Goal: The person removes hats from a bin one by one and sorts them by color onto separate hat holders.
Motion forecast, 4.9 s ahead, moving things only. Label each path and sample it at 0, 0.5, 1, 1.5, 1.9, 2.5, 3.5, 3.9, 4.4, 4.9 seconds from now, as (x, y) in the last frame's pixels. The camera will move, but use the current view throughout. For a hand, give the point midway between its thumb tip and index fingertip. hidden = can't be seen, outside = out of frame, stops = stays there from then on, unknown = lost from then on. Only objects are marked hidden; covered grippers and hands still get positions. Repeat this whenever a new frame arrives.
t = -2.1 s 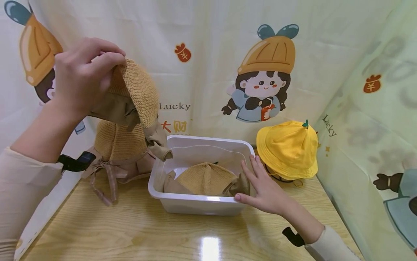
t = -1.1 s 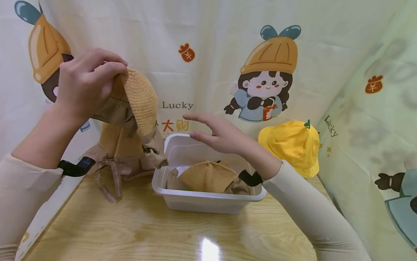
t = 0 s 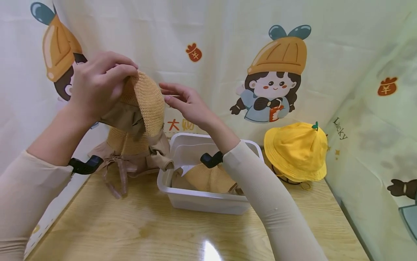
tan straw hat with brown cloth brim: (139, 110) (147, 115) (148, 118) (159, 119) (154, 120) (154, 117) (140, 107) (136, 107) (131, 109) (132, 116)
left hand: (128, 66) (133, 69) (162, 92) (168, 99) (157, 93) (135, 78) (118, 60) (114, 63) (109, 68) (109, 77)
right hand: (159, 90) (160, 95) (167, 98) (172, 96) (174, 94) (183, 91) (174, 82) (168, 85) (161, 89) (159, 97)

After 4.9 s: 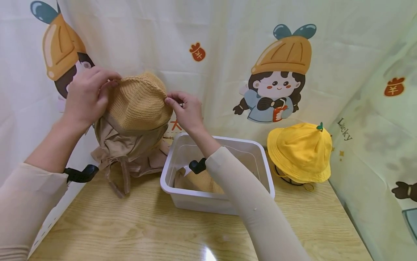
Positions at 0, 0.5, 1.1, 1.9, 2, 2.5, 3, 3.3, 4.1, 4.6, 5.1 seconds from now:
tan straw hat with brown cloth brim: (136, 116) (136, 122) (138, 126) (139, 129) (140, 129) (138, 130) (137, 132) (137, 132) (138, 135) stops
left hand: (113, 77) (115, 85) (116, 91) (117, 98) (117, 99) (116, 101) (115, 105) (115, 106) (116, 111) stops
right hand: (163, 97) (163, 102) (161, 107) (160, 111) (160, 111) (158, 113) (156, 116) (156, 117) (156, 120) stops

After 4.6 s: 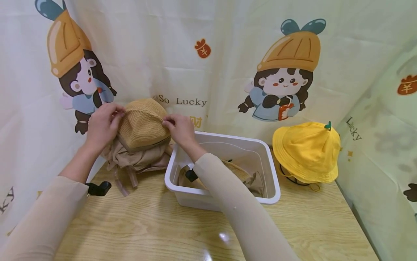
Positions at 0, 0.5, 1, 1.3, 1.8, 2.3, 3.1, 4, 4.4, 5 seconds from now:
left hand: (121, 110) (118, 110) (119, 108) (138, 116) (138, 119) (138, 121) (137, 125) (137, 124) (156, 119) (195, 138)
right hand: (161, 119) (158, 119) (156, 114) (146, 108) (138, 111) (138, 113) (142, 117) (166, 114) (201, 106) (240, 123)

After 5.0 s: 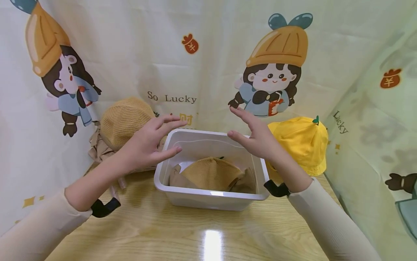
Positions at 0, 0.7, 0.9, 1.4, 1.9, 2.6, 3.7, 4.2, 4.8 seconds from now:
tan straw hat with brown cloth brim: (211, 176) (211, 176) (211, 176) (211, 176) (211, 176) (224, 173) stops
left hand: (183, 137) (207, 166) (212, 170) (221, 182) (217, 188) (211, 185) (210, 177) (210, 159) (209, 155)
right hand: (229, 120) (242, 166) (243, 171) stops

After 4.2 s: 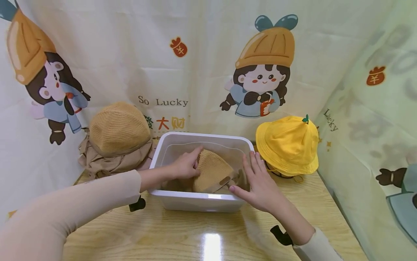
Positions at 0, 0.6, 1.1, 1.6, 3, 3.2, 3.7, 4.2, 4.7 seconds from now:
tan straw hat with brown cloth brim: (210, 175) (209, 176) (209, 166) (206, 152) (157, 123) (147, 114) (127, 99) (108, 96) (101, 107)
left hand: (202, 161) (200, 157) (201, 138) (196, 126) (142, 68) (129, 58) (98, 42) (77, 41) (76, 54)

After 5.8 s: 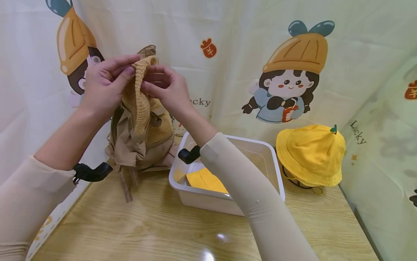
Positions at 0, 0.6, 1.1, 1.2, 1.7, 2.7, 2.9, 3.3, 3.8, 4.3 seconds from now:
tan straw hat with brown cloth brim: (135, 112) (144, 114) (144, 114) (145, 114) (145, 111) (143, 118) (143, 118) (143, 119) (145, 125) (146, 126)
left hand: (134, 61) (141, 65) (136, 71) (135, 75) (127, 70) (123, 79) (124, 82) (122, 90) (118, 94) (141, 104)
right hand: (140, 74) (148, 71) (153, 73) (154, 73) (171, 70) (163, 87) (160, 96) (166, 91) (173, 100) (143, 88)

